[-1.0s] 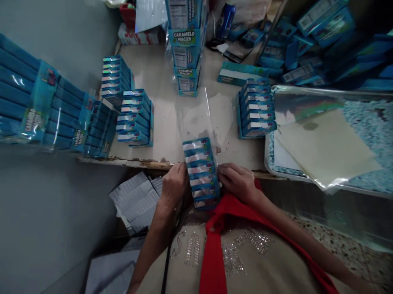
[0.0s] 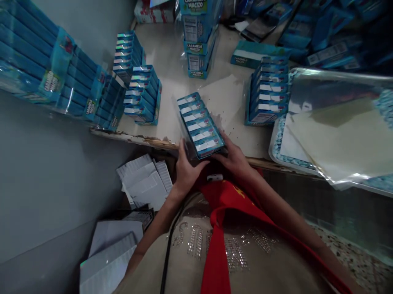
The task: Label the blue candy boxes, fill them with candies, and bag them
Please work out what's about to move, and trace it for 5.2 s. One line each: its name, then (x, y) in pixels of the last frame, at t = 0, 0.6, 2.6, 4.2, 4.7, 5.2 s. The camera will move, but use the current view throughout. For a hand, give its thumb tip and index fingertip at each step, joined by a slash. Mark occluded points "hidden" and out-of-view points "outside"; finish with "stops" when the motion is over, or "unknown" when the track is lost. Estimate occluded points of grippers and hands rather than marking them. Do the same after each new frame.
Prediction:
display tray of blue candy boxes: (200, 125) (198, 131) outside stops
display tray of blue candy boxes: (268, 92) (268, 92) (268, 92) (263, 72) (240, 93) (220, 148)
clear plastic bag: (199, 123) (197, 127) outside stops
clear plastic bag: hidden hidden hidden outside outside (206, 115)
left hand: (204, 159)/(186, 141) (199, 160)/(188, 145) outside (253, 105)/(235, 72) (228, 126)/(209, 88) (206, 163)/(200, 154)
right hand: (212, 155)/(216, 133) (213, 155)/(211, 146) outside outside (352, 49)/(352, 55) (222, 107)/(221, 107)

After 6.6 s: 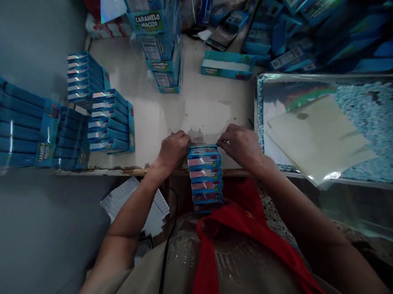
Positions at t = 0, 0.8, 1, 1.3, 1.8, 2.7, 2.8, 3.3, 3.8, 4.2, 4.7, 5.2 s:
display tray of blue candy boxes: (206, 179) (205, 176) (203, 175) (203, 175) (203, 176) (205, 143) (204, 146) (201, 146) (197, 136) (198, 140) (199, 99) (208, 75)
empty blue display tray: (228, 65) (228, 65) (228, 65) (228, 65) (228, 65) (228, 65) (228, 65) (228, 65) (228, 65) (214, 54) outside (219, 27)
clear plastic bag: (204, 131) (198, 120) (195, 121) (192, 121) (201, 164) (203, 141) (203, 144) (200, 145) (197, 136) (198, 140) (199, 100) (208, 76)
left hand: (186, 142)/(188, 146) (181, 165)/(183, 170) (178, 158)/(178, 163) (180, 165)/(182, 170) (199, 208)/(199, 207) (205, 180)/(202, 168) (203, 180)/(201, 171) (200, 179)/(199, 172) (196, 168)/(180, 139) (195, 169)/(190, 155) (203, 125)/(197, 108) (204, 103)/(189, 86)
right hand: (221, 140)/(220, 144) (224, 162)/(220, 162) (220, 157)/(216, 158) (219, 161)/(213, 163) unknown

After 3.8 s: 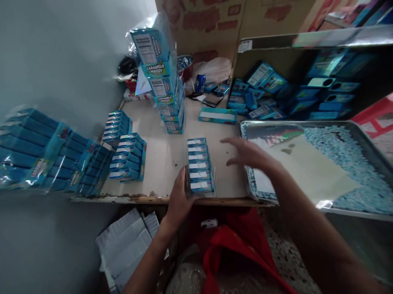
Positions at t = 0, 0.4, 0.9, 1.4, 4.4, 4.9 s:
display tray of blue candy boxes: (200, 166) (200, 167) (202, 133) (205, 120) (208, 117) (208, 117)
display tray of blue candy boxes: (128, 158) (128, 158) (128, 158) (128, 158) (128, 158) (203, 183)
empty blue display tray: (217, 116) (209, 109) (208, 79) (211, 95) (215, 93) (215, 93)
clear plastic bag: (200, 166) (200, 167) (202, 134) (205, 120) (208, 117) (208, 117)
clear plastic bag: hidden hidden hidden hidden (301, 158) (292, 160)
left hand: (198, 195)/(184, 168) (198, 197)/(193, 183) (204, 157)/(199, 144) (204, 140)/(192, 128) (193, 128)/(186, 123) (204, 158)/(199, 156)
right hand: (224, 161)/(217, 144) (218, 121)/(216, 120) (211, 91)/(211, 89) (212, 96)/(215, 86) (278, 166)/(284, 154) (299, 186)/(297, 189)

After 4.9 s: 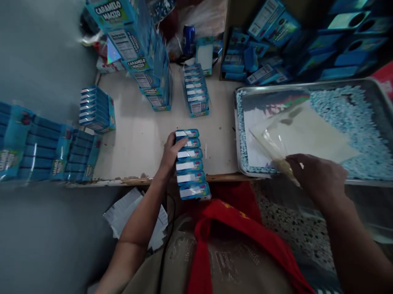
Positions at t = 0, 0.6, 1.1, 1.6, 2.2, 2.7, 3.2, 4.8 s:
display tray of blue candy boxes: (191, 164) (202, 183) (203, 183) (202, 182) (198, 181) (198, 179) (201, 175) (203, 185)
clear plastic bag: (286, 135) (265, 85) (199, 139) (198, 137) (189, 128) (187, 124) (190, 122) (196, 132)
left hand: (189, 138)/(186, 136) (193, 167)/(190, 148) (186, 142)/(189, 144) (181, 150)/(184, 153) (178, 152)/(178, 154) (178, 159)/(180, 160) (180, 159)/(181, 161) (186, 170)/(186, 170)
right hand: (289, 161)/(287, 163) (217, 126)/(217, 128) (201, 144)/(198, 145) (212, 149)/(211, 150) (210, 143)/(208, 143) (212, 152)/(208, 154) (211, 155)/(206, 156) (215, 167)/(219, 172)

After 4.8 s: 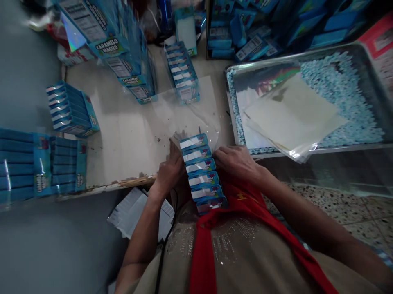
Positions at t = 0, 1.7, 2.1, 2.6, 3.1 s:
display tray of blue candy boxes: (203, 174) (201, 169) (199, 168) (204, 159) (206, 156)
clear plastic bag: (187, 121) (188, 126) (194, 140) (202, 156) (204, 152)
left hand: (183, 162)/(183, 162) (183, 160)/(185, 160) (189, 182)/(189, 187) (194, 191)/(194, 195) (206, 195)/(195, 175)
right hand: (212, 155)/(218, 158) (213, 147)/(212, 154) (221, 173)/(222, 179) (226, 193)/(225, 181) (221, 194)/(223, 166)

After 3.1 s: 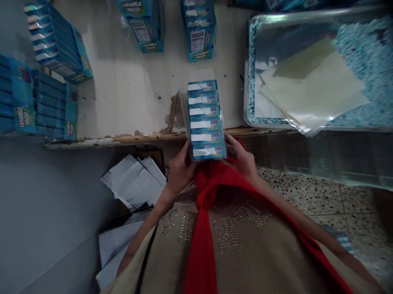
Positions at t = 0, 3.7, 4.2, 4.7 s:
display tray of blue candy boxes: (206, 120) (131, 94) (179, 128) (189, 147)
clear plastic bag: (204, 116) outside stops
clear plastic bag: hidden (294, 73) (296, 89) (209, 47)
left hand: (200, 159)/(191, 138) (154, 120)/(123, 116) (169, 141)/(166, 141) (194, 184)/(178, 141)
right hand: (215, 160)/(222, 133) (285, 109)/(277, 116) (307, 89)/(301, 99) (214, 71)/(209, 79)

